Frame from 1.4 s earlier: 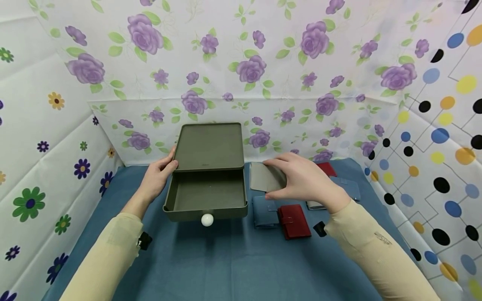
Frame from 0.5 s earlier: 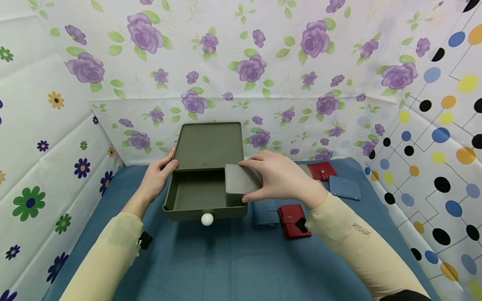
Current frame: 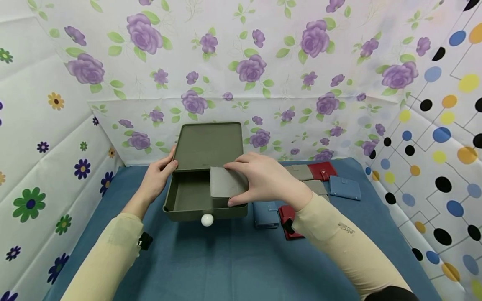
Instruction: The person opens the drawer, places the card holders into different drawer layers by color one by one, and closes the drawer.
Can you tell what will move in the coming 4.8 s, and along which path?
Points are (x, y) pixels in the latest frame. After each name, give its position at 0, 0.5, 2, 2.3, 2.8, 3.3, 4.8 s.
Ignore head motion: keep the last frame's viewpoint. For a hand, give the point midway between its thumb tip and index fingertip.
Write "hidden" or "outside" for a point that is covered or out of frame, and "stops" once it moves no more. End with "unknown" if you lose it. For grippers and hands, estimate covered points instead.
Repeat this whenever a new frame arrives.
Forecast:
gray card holder: (228, 182) (220, 184) (195, 190) (191, 191) (188, 193) (188, 194) (191, 198)
right hand: (225, 185) (216, 187) (192, 192) (188, 193) (185, 195) stops

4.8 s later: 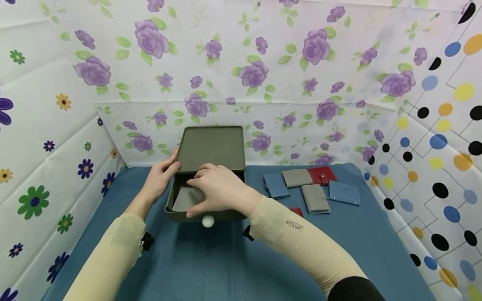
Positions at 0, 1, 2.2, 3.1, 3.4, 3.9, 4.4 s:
right hand: (187, 198) (192, 192) (258, 170) (282, 176) (286, 178) (294, 181) (300, 181)

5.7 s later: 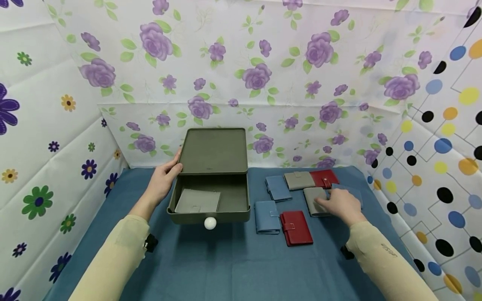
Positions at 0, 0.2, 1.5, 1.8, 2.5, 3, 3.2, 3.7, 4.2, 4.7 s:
right hand: (316, 201) (314, 205) (310, 203) (310, 203) (309, 204) (310, 203) (311, 202) (313, 199) (313, 195) (312, 192)

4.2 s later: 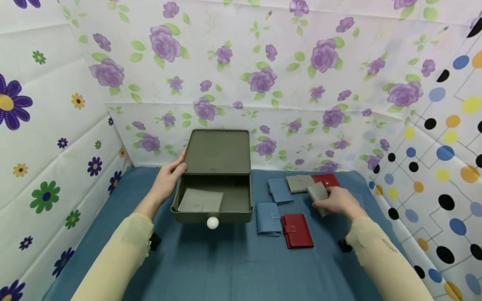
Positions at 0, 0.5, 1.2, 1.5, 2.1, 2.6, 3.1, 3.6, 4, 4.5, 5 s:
gray card holder: (320, 198) (320, 196) (316, 190) (311, 185) (301, 180) (292, 177) (279, 173) (265, 171) (249, 174) (234, 181) (231, 184)
right hand: (314, 198) (314, 195) (309, 189) (306, 183) (296, 178) (286, 174) (273, 172) (260, 170) (244, 173) (231, 180) (228, 183)

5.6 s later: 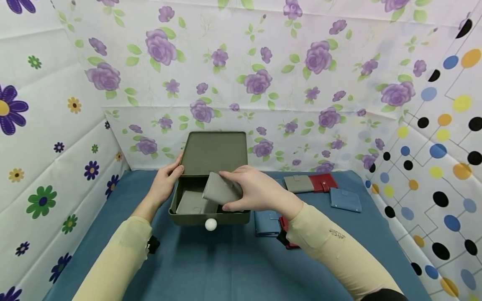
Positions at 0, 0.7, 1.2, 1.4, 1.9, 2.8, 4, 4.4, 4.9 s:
gray card holder: (222, 190) (225, 201) stops
right hand: (220, 189) (223, 193) (224, 192) (225, 192) (226, 190) (231, 188) (241, 186) (252, 185) (263, 184)

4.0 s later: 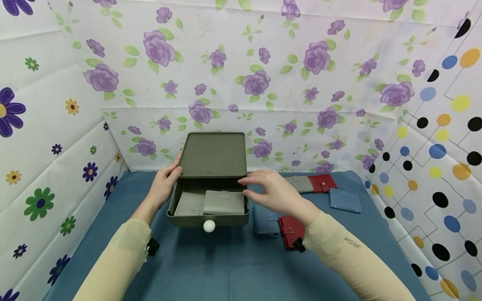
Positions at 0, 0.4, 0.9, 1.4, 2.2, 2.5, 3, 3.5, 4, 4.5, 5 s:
gray card holder: (300, 184) (300, 184) (300, 184) (300, 184) (300, 184) (300, 184) (300, 184) (297, 185) (295, 187) (290, 189) (288, 190)
right hand: (239, 187) (250, 186) (262, 185) (276, 184) (296, 182) (297, 183) (294, 184) (293, 183) (292, 184) (291, 187) (291, 188)

